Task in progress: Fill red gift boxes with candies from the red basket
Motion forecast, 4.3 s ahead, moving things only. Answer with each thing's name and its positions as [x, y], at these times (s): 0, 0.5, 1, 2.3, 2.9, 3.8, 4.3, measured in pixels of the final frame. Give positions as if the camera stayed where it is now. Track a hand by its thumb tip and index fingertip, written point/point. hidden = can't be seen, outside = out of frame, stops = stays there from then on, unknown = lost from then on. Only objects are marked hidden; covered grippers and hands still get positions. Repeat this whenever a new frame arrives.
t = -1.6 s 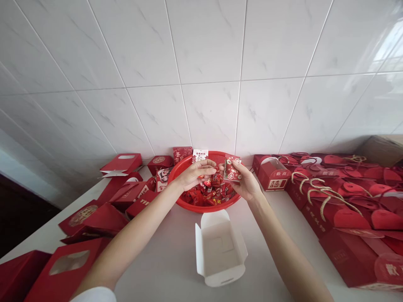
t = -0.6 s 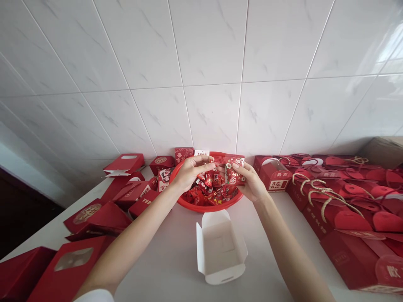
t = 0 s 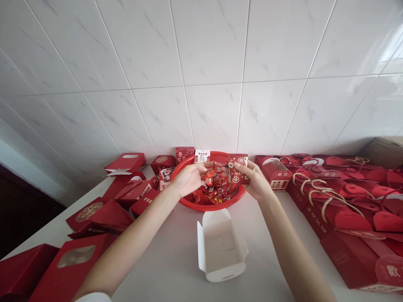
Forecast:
red gift box with white interior: [221, 247] [221, 247] [221, 247] [222, 251] [223, 252] [224, 256] [230, 266]
red patterned snack packet: [238, 169] [240, 181] [240, 189] [224, 254] [224, 254] hidden hidden
handful of red wrapped candies: [208, 175] [209, 188] [223, 253] hidden hidden hidden hidden
left hand: [209, 170]/[211, 166] [218, 189]/[219, 189] [218, 228]/[228, 214] [204, 229]/[214, 225] [207, 232]/[213, 227] [217, 236]/[210, 230] [228, 254]/[223, 244]
right hand: [234, 163]/[230, 162] [237, 181]/[230, 175] [233, 194]/[227, 184] [221, 231]/[212, 241] [243, 238]/[240, 235] [235, 275]/[233, 259] [242, 253]/[243, 238]

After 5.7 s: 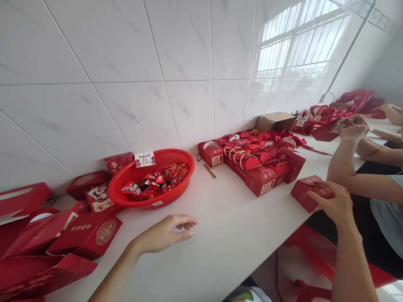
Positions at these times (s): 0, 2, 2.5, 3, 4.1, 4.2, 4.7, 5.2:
red gift box with cord handles: outside outside outside outside [189, 221] [190, 218] [196, 224] [198, 233]

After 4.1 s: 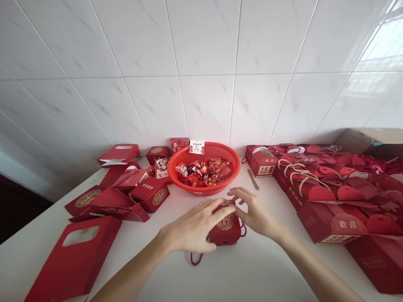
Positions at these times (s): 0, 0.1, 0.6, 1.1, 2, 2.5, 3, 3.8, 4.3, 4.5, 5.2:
red gift box with cord handles: [225, 226] [226, 223] [231, 234] [231, 246] [221, 227] [218, 232] [223, 232] [215, 217] [212, 217] stops
left hand: [213, 246]/[238, 210] [210, 244]/[239, 213] [226, 207]/[224, 211] [228, 243]/[228, 216] [213, 202]/[212, 205] [218, 201]/[214, 206] [223, 207]/[216, 205] [201, 232]/[216, 193] [194, 216]/[199, 197] [193, 202]/[196, 194] [205, 183]/[203, 171]
right hand: [234, 204]/[226, 198] [238, 202]/[231, 197] [239, 212]/[238, 200] [236, 253]/[235, 221] [240, 230]/[238, 241] [223, 243]/[222, 249] [225, 242]/[235, 206] [223, 222]/[226, 195] [223, 214]/[226, 183] [226, 198]/[228, 181] [215, 155]/[220, 162]

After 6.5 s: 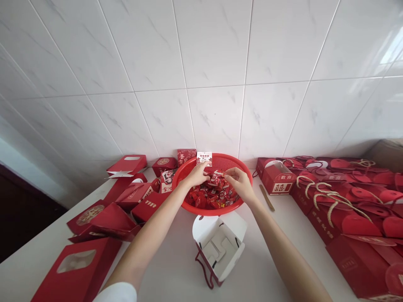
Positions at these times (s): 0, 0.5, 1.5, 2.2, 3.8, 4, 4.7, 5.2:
red and white snack packet: [218, 174] [220, 176] [225, 174] [237, 171] [230, 173] [233, 173] [235, 173] [236, 173]
left hand: [208, 178]/[213, 164] [207, 196]/[209, 189] unknown
right hand: [225, 175]/[225, 175] [225, 175]/[226, 175] [220, 176]/[226, 181] [233, 167]/[236, 169] [226, 169]/[225, 171] [230, 166]/[229, 167] [233, 166]/[231, 166] [233, 165]/[232, 167]

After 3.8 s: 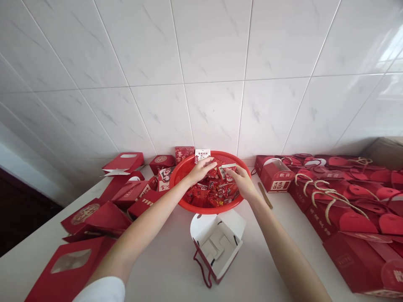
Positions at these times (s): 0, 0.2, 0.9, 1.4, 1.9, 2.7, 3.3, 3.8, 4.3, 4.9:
red and white snack packet: [229, 171] [231, 171] [233, 171] [234, 171] [238, 170] [241, 169] [238, 171] [238, 171] [237, 170] [234, 173]
right hand: [225, 167]/[223, 169] [229, 164]/[227, 164] [231, 164]/[230, 164] [231, 163]/[231, 165] [235, 161]/[235, 163] [237, 161]/[237, 161] [235, 163]/[235, 163] [234, 163]/[236, 164] [235, 162]/[235, 163] [229, 165]/[229, 166]

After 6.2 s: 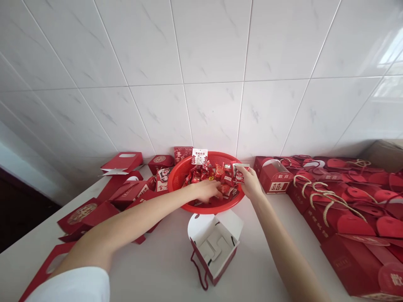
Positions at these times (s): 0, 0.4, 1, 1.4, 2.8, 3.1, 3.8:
red gift box with cord handles: [214, 246] [214, 246] [214, 246] [214, 246] [215, 251] [215, 253] [220, 260]
red and white snack packet: [240, 172] [239, 173] [240, 173] [240, 172] [238, 182] [225, 206] [220, 261]
handful of red wrapped candies: hidden hidden hidden [191, 176] [211, 283] stops
small red box with round gold emblem: [145, 200] [153, 216] [143, 220] stops
left hand: [209, 200]/[220, 202] [197, 188]/[207, 179] [198, 190]/[205, 177] [188, 178]/[197, 176] [203, 232]/[194, 231] [191, 262]/[200, 227] [197, 261]/[213, 228]
right hand: [235, 164]/[235, 166] [234, 164]/[235, 166] [235, 165]/[236, 166] [235, 165]/[236, 166] [229, 181]/[228, 184] [219, 214]/[219, 222] [218, 224]/[212, 225]

